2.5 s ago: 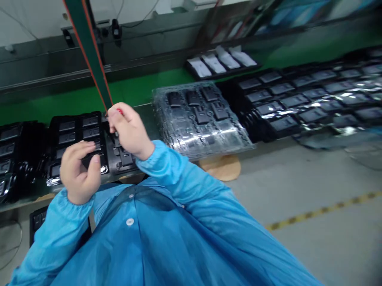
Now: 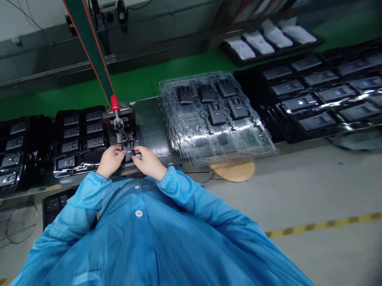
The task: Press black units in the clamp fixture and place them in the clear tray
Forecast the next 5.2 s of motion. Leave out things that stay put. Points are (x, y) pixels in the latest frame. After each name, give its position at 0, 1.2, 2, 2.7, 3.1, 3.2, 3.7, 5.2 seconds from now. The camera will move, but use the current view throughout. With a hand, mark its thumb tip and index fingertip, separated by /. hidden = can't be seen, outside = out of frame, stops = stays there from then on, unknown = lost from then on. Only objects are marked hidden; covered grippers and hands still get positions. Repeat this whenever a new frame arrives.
black rectangular unit: (129, 153) (195, 129) (193, 115) stops
black rectangular unit: (95, 143) (95, 143) (95, 143) (96, 141) (94, 142) (98, 147) (123, 161) (128, 152)
left hand: (128, 151)/(124, 150) (159, 174)/(154, 164) (98, 165)/(97, 160) (95, 147)/(97, 137) (94, 149)/(92, 138) (99, 154)/(96, 143) (125, 168)/(122, 159) (119, 171)/(118, 160)
right hand: (133, 157)/(132, 150) (198, 123)/(199, 119) (203, 129)/(203, 125) (152, 186)/(149, 189) (141, 182)/(138, 183) (135, 180)/(131, 176) (129, 178)/(127, 164) (138, 142)/(133, 135)

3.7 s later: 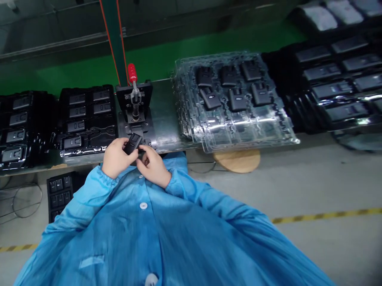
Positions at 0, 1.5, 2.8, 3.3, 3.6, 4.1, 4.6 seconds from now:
red-handled clamp lever: (132, 72) (132, 72) (130, 126) (126, 132) (119, 98) (131, 71) (131, 71)
black rectangular unit: (133, 144) (139, 134) stops
left hand: (134, 150)/(131, 142) (128, 154)/(127, 142) (148, 116)/(157, 114) (139, 126)/(149, 125) (115, 95)/(128, 83) (133, 139)/(131, 138) (139, 135)/(134, 131)
right hand: (137, 161)/(136, 147) (153, 121)/(147, 113) (120, 135)/(119, 134) (117, 146)/(117, 141) (109, 100)/(112, 100) (149, 125)/(148, 123) (144, 136)/(145, 131)

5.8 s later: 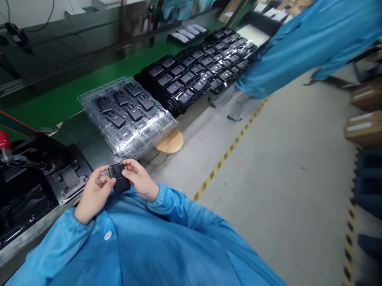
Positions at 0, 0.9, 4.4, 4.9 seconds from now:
black rectangular unit: (119, 178) (170, 123) (160, 116) (160, 116)
left hand: (116, 177)/(110, 168) (128, 176)/(124, 168) (116, 139)/(106, 137) (99, 167)/(102, 163)
right hand: (120, 172)/(122, 165) (170, 125)/(170, 118) (168, 118)/(167, 118) (172, 122)/(166, 121)

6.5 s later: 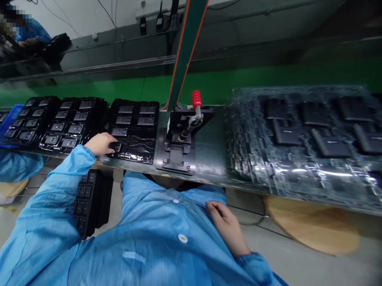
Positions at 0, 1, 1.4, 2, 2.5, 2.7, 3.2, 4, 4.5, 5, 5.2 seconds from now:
red-handled clamp lever: (196, 98) (196, 98) (196, 98) (196, 98) (196, 98) (196, 98) (196, 98) (207, 149) (186, 155) (185, 156) (194, 122)
black rectangular unit: (115, 147) (169, 161) (177, 159) (176, 157) (178, 157) (179, 156) (179, 156) (179, 156) hidden hidden hidden
left hand: (113, 151)/(118, 142) (169, 166)/(169, 155) (173, 160)/(173, 152) (173, 160)/(172, 150) (176, 160)/(174, 151) (164, 168)/(164, 161) (153, 177)/(153, 173) (145, 170)/(146, 168) (221, 158)/(210, 154) (208, 169)/(216, 157) (196, 145)/(200, 116)
right hand: (206, 204)/(205, 206) (169, 185)/(171, 163) (175, 174)/(178, 156) (179, 167)/(180, 151) (180, 166)/(180, 150) (191, 171)/(188, 161) (234, 102)/(230, 95) (205, 142)/(198, 154) (167, 161)/(169, 159) (165, 165)/(166, 158) (191, 131)/(179, 133)

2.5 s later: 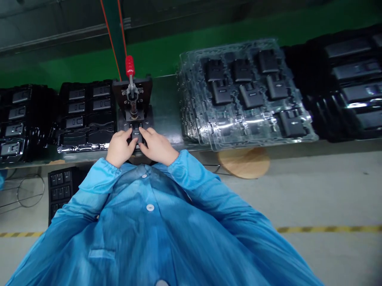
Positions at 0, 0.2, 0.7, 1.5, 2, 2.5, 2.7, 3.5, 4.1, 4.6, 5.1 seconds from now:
red-handled clamp lever: (130, 65) (130, 65) (130, 65) (130, 122) (131, 132) (129, 134) (122, 95) (127, 66) stops
black rectangular unit: (136, 135) (136, 134) (136, 134) (136, 134) hidden hidden hidden (137, 134) (137, 148) (153, 159) (261, 135)
left hand: (136, 139)/(134, 130) (124, 149)/(124, 143) (113, 161)/(114, 158) (92, 158)/(95, 155) (154, 127)/(149, 126) (139, 142)/(147, 128) (114, 120)/(116, 86) (133, 129)/(130, 129) (133, 144)/(128, 139) (152, 154)/(144, 146) (182, 179)/(178, 170)
right hand: (140, 143)/(139, 128) (149, 145)/(147, 137) (153, 65)/(151, 56) (116, 115)/(130, 129) (115, 143)/(119, 140) (114, 147)/(117, 140) (114, 106)/(112, 111) (155, 135)/(154, 140) (146, 145)/(146, 141) (158, 151)/(159, 146) (265, 132)/(269, 121)

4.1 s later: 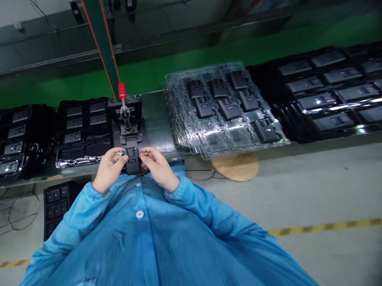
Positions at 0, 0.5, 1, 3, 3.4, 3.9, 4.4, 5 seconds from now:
black rectangular unit: (133, 160) (148, 169) (238, 143) (238, 134) stops
black rectangular unit: (72, 137) (72, 137) (72, 137) (72, 137) (72, 137) (73, 138) (73, 136) (121, 149)
left hand: (128, 156)/(124, 151) (147, 164)/(139, 157) (175, 187)/(171, 178) (118, 176)/(147, 154) (129, 203)/(139, 193) (72, 140)/(76, 130) (74, 141)/(77, 130) (122, 155)/(121, 144)
right hand: (140, 156)/(140, 152) (152, 162)/(152, 157) (240, 140)/(242, 131) (190, 163)/(185, 162) (163, 157)/(159, 157) (161, 154)/(159, 155) (161, 154)/(159, 156) (126, 172)/(120, 156)

